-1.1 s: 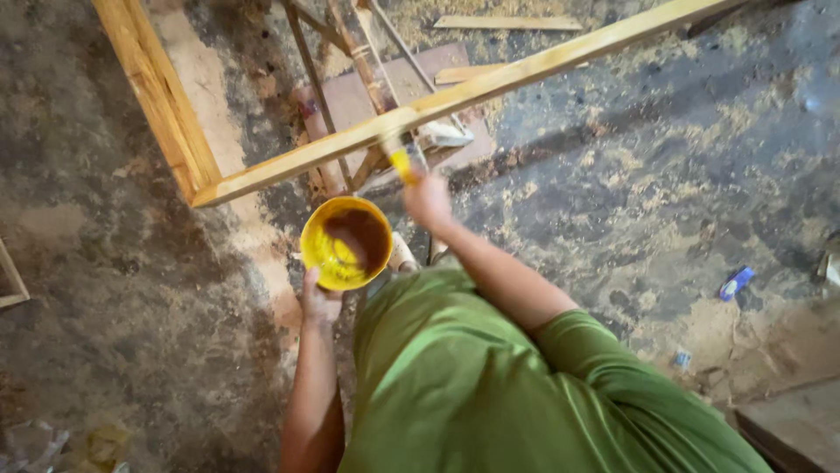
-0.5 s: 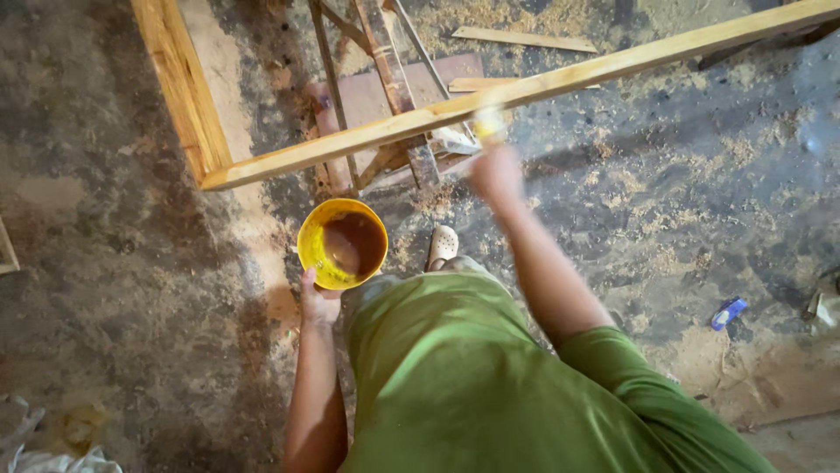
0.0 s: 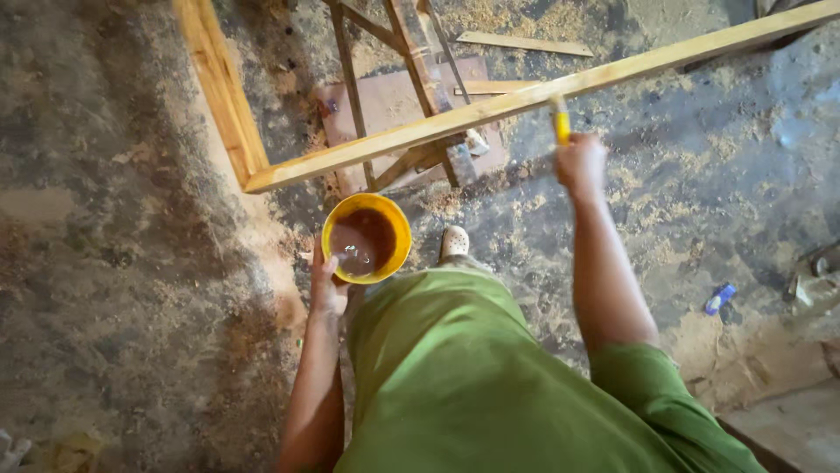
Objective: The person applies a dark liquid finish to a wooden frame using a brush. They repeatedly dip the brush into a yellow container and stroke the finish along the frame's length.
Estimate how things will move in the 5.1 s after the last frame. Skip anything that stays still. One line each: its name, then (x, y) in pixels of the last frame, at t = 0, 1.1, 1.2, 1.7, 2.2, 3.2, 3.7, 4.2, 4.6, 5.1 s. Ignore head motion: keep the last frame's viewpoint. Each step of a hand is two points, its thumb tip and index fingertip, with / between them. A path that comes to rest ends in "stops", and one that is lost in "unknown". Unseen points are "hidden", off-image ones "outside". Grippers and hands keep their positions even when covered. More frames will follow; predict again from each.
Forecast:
yellow plastic container: (366, 238) (345, 221) (341, 221) (339, 217) (350, 219) (298, 243) (228, 247) (208, 242) (219, 241) (207, 284)
yellow-handled paintbrush: (562, 125) (379, 223) (370, 222) (412, 190) (599, 100) (339, 177) (265, 233) (297, 195) (493, 121) (244, 183)
left hand: (333, 260)/(322, 232) (317, 235)/(311, 194) (316, 238)/(305, 193) (307, 232)/(299, 203) (313, 241)/(307, 212) (262, 269)/(248, 242) (206, 264)/(186, 227) (178, 259)/(173, 233) (173, 269)/(173, 241) (163, 315)/(184, 287)
right hand: (561, 140)/(559, 129) (385, 223)/(384, 217) (373, 219)/(377, 216) (439, 176)/(424, 183) (602, 102)/(603, 94) (338, 180)/(338, 172) (261, 227)/(269, 228) (320, 185)/(309, 189) (490, 121)/(496, 123) (247, 196)/(252, 186)

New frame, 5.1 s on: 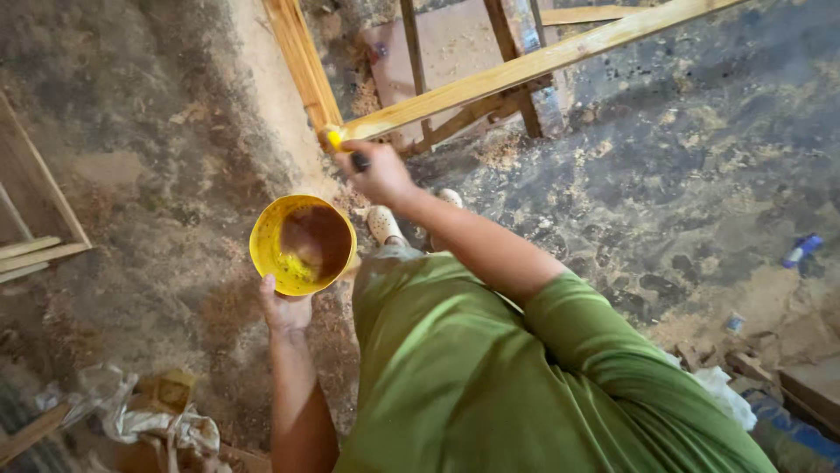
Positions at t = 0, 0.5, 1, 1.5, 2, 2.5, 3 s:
yellow plastic container: (303, 246) (320, 224) (297, 238) (265, 253) (266, 248) (295, 235) (360, 220)
yellow-handled paintbrush: (341, 143) (640, 88) (382, 170) (327, 180) (441, 148) (497, 123) (506, 116)
left hand: (270, 276)/(281, 248) (285, 257)/(295, 224) (255, 263)/(271, 240) (224, 278)/(244, 255) (222, 273)/(243, 251) (253, 260)/(269, 230) (323, 247)/(327, 209)
right hand: (345, 156)/(347, 145) (631, 102)/(644, 93) (398, 173)/(399, 172) (330, 197)/(337, 190) (437, 167)/(439, 161) (521, 121)/(521, 127) (529, 111)/(525, 117)

